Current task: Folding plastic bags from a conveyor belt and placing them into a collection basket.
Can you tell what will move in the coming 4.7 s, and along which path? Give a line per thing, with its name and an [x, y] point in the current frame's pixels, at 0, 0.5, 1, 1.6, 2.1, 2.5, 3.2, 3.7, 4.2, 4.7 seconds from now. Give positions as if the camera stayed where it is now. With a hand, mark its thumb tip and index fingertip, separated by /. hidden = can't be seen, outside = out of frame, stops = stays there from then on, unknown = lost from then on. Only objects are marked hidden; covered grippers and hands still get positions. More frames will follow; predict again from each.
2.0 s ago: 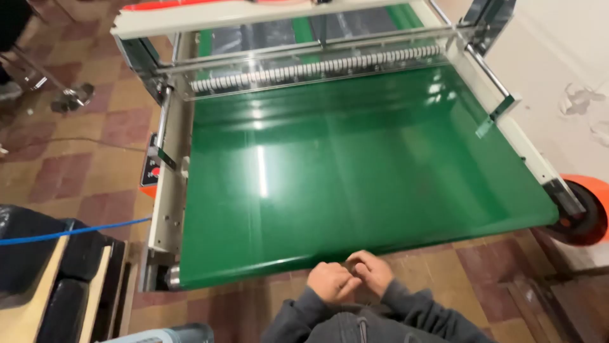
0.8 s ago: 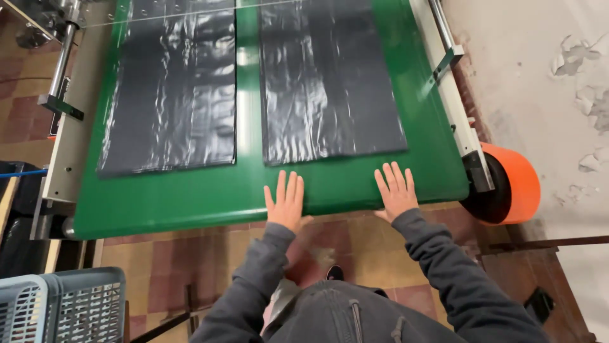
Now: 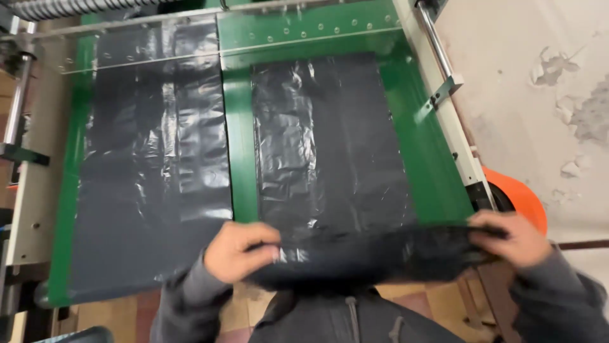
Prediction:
black plastic bag: [333, 181] [325, 131] [343, 132] stops
black plastic bag: [152, 157] [152, 157] [152, 157] [197, 191] [195, 202] [214, 172] [200, 175] [189, 193] [177, 205] [203, 212]
left hand: [273, 255]/[278, 246] [249, 164]/[254, 166] [222, 238]/[212, 227] [105, 322]/[109, 312] [13, 252]/[41, 229] [116, 147]/[105, 132] [132, 145]/[151, 146] [113, 175]/[93, 168] [124, 284]/[115, 236] [132, 203]/[123, 194]
right hand: [477, 240]/[468, 233] [385, 58]/[388, 54] [375, 76]/[382, 71] [265, 304]/[272, 298] [259, 147]/[243, 163] [220, 89]/[220, 93] [192, 99]/[188, 83] [185, 219]/[187, 190] [192, 181]/[197, 155] [219, 237]/[225, 243]

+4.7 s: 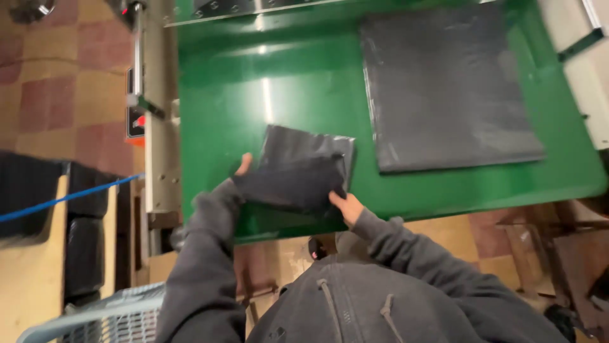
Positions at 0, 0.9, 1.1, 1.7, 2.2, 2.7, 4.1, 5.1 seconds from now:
black plastic bag: [445, 88] [428, 96] [420, 105] [438, 138] [448, 141] [456, 153] outside outside
black plastic bag: [300, 171] [264, 194] [264, 194] [264, 194] [264, 194] [264, 194] [333, 189] outside
left hand: [246, 159]/[235, 150] [438, 93]/[441, 77] [419, 88]/[419, 84] [348, 94]/[347, 111] [435, 213]/[427, 205] [427, 133]/[411, 141] [305, 179]/[280, 181] outside
right hand: [326, 193]/[326, 200] [468, 29]/[472, 10] [470, 36]/[474, 19] [528, 163]/[517, 155] [443, 203]/[437, 175] [495, 171]/[475, 178] [358, 216]/[361, 192] outside

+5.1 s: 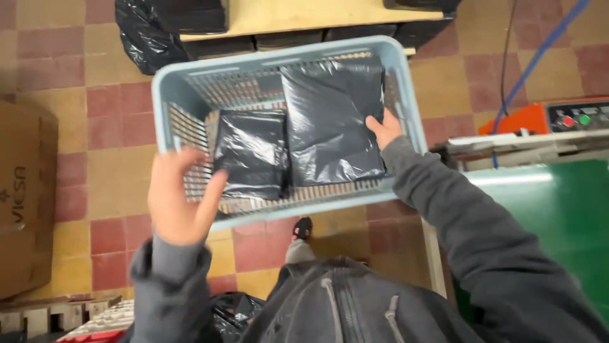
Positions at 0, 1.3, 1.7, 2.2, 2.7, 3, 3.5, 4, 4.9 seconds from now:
black plastic bag: [333, 122] [369, 168] stops
black plastic bag: hidden outside outside outside [606, 339] outside outside outside outside
left hand: [220, 177]/[202, 156] outside outside [492, 300]/[475, 295] [438, 272]/[420, 271] [458, 320]/[464, 303] outside [550, 245]/[532, 234] [503, 252]/[504, 242]
right hand: [369, 121]/[369, 107] outside outside outside outside outside outside outside outside

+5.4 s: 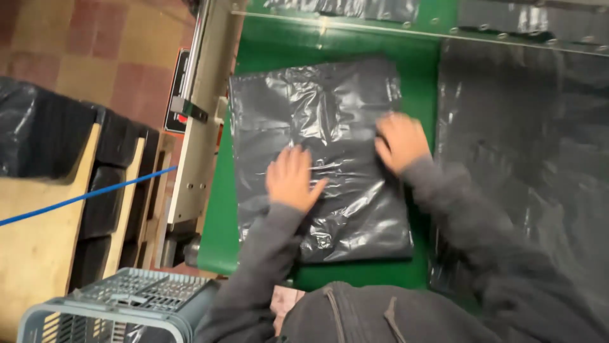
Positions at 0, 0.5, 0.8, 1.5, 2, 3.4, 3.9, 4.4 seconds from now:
black plastic bag: [322, 160] [327, 170] [333, 207] [326, 231] [349, 277] [405, 248] stops
black plastic bag: [528, 152] [528, 152] [528, 152] [528, 152] [528, 152] [549, 162] [564, 187] [502, 170]
left hand: [327, 180]/[307, 151] [286, 141]/[303, 142] [232, 155]/[262, 156] [308, 263]/[282, 226] [314, 272]/[331, 262] [479, 184]/[466, 189] [467, 182]/[429, 147] [443, 125]/[423, 120]
right hand: [375, 141]/[377, 122] [354, 104]/[365, 87] [392, 227]/[388, 222] [372, 190]/[393, 160] [367, 294]/[367, 292] outside outside [599, 131]/[607, 117]

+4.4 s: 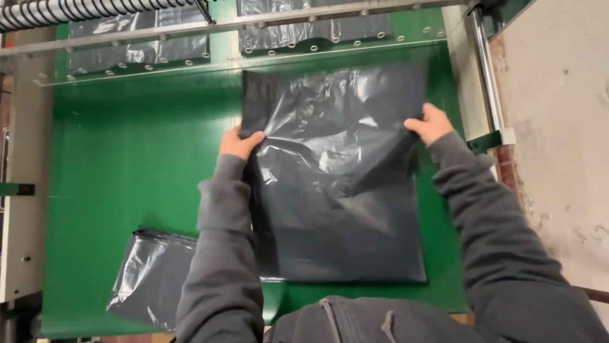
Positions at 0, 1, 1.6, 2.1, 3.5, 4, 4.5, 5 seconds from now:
black plastic bag: [154, 278] [154, 278] [154, 278] [154, 278] outside outside outside outside
black plastic bag: [335, 173] [342, 216] [358, 215] [381, 216] outside outside outside hidden
left hand: [265, 138]/[251, 134] [235, 155]/[259, 163] [336, 297]/[327, 290] [340, 214]/[325, 217] outside outside outside outside
right hand: [406, 126]/[411, 112] [406, 274]/[393, 262] [344, 300]/[338, 278] [423, 249]/[420, 247] [183, 309]/[179, 293] outside outside [325, 342]/[320, 336]

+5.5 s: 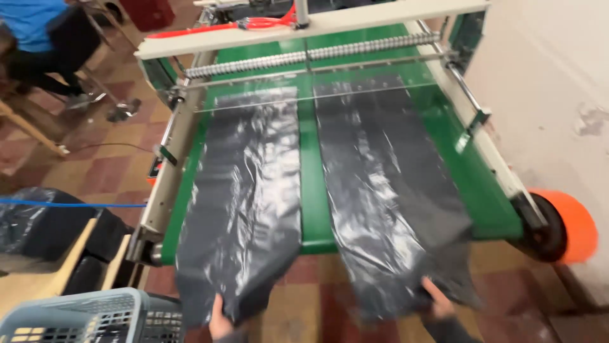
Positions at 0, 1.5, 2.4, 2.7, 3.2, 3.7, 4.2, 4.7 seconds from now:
black plastic bag: [243, 200] [262, 176] [279, 185] [275, 183] [272, 204] [257, 208] [270, 223] [272, 226]
black plastic bag: [390, 191] [408, 179] stops
left hand: [216, 298]/[221, 291] [201, 230]/[198, 236] [235, 179]/[226, 172] [221, 165]/[252, 172] [253, 194]/[246, 180] [221, 270]/[218, 251] [215, 221]/[234, 231] [350, 206]/[344, 177]
right hand: [426, 278]/[417, 271] [331, 218]/[341, 216] [308, 132]/[313, 124] [296, 142]/[290, 139] [268, 197]/[270, 186] [263, 231]/[261, 204] [299, 240]/[299, 240] [477, 267]/[466, 229]

